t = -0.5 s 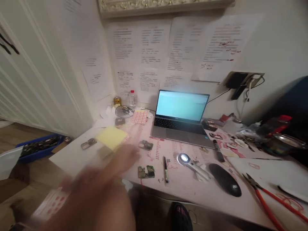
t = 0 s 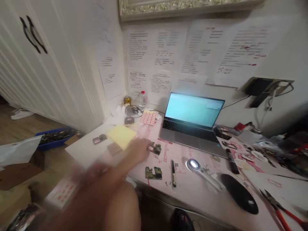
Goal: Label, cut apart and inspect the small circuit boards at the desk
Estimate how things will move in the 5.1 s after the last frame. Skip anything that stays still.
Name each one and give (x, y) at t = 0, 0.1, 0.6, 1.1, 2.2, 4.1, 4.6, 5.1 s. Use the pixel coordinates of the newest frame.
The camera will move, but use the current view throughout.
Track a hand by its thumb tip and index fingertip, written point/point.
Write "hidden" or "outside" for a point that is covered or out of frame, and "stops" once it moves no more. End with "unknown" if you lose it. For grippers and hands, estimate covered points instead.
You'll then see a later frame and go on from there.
dark green notched circuit board: (155, 148) (156, 149) (174, 152) (189, 158) (191, 159) (156, 142) (156, 142) (156, 146)
left hand: (148, 149)/(152, 145) (150, 150)/(153, 145) (170, 150)/(170, 151) (191, 160)/(188, 160) (194, 161)/(191, 160) unknown

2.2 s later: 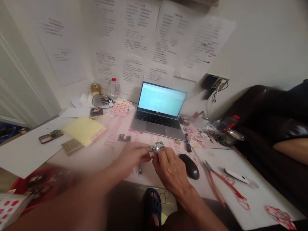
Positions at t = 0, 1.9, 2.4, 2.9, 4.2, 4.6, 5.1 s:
dark green notched circuit board: (156, 148) (126, 136) (126, 136) (125, 140) (134, 156) (139, 154) (143, 153)
right hand: (157, 153)/(155, 157) (255, 192)/(258, 195) unknown

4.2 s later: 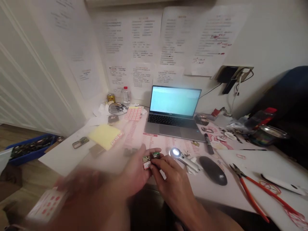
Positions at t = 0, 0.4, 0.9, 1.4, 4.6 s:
dark green notched circuit board: (151, 158) (155, 156) (160, 155) (155, 159) (150, 169)
left hand: (145, 144)/(159, 150) (151, 142)/(160, 149) (156, 144)/(162, 147) (149, 142)/(160, 148) (149, 165)/(151, 162)
right hand: (155, 165)/(150, 163) (157, 163)/(151, 165) (160, 162)/(156, 167) (158, 165)/(156, 159) (154, 170)/(152, 161)

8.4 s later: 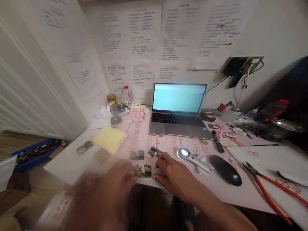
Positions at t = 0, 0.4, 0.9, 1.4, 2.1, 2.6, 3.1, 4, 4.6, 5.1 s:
dark green notched circuit board: (155, 153) (155, 153) (157, 154) (154, 153) (156, 165) (158, 166) (159, 166) (159, 166) (160, 164) (157, 170)
left hand: (133, 176)/(136, 174) (133, 176)/(138, 168) (134, 177)/(139, 167) (135, 178)/(140, 166) (132, 176)/(137, 166) (133, 178)/(137, 168) (133, 179)/(137, 168) (132, 176)/(137, 166) (135, 181)/(144, 166) (145, 172)/(136, 168)
right hand: (157, 174)/(158, 169) (167, 161)/(170, 160) (159, 159)/(165, 160) (165, 158)/(166, 162) (162, 170)/(159, 165) (166, 170)/(162, 167) (167, 169)/(163, 167) (167, 170)/(164, 168) (167, 171)/(166, 170) (165, 174)/(162, 174)

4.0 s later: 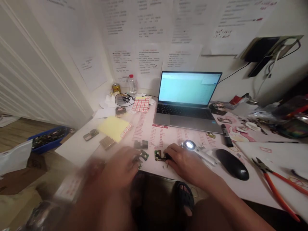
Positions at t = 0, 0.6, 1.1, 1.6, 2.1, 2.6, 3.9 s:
dark green notched circuit board: (162, 155) (162, 154) (159, 159) (161, 158) (162, 155) (165, 169) (156, 152)
gray shielded circuit board: (141, 144) (141, 144) (141, 144) (141, 142) (135, 141) (137, 144) hidden
left hand: (135, 163)/(140, 154) (138, 168)/(146, 154) (148, 160)/(139, 156) (133, 146)/(138, 141) (131, 146)/(135, 143) (133, 147)/(135, 145) (146, 154)/(148, 148)
right hand: (169, 160)/(166, 157) (169, 161)/(168, 159) (167, 163)/(165, 163) (170, 163)/(167, 162) (178, 161)/(169, 163) (177, 167)/(166, 173) (143, 151)/(143, 149)

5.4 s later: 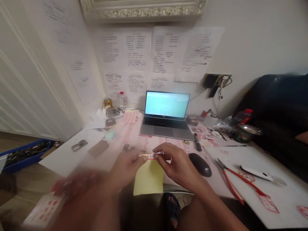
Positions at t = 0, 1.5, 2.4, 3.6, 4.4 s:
yellow label sheet: (149, 175) (150, 182) (103, 136) stops
left hand: (148, 157)/(147, 161) (144, 150)/(142, 164) (91, 122)/(88, 121) (126, 158)/(131, 152) (126, 157)/(131, 151)
right hand: (158, 154)/(154, 155) (154, 156)/(149, 157) (155, 134)/(155, 144) (134, 136)/(134, 151) (132, 142)/(136, 155)

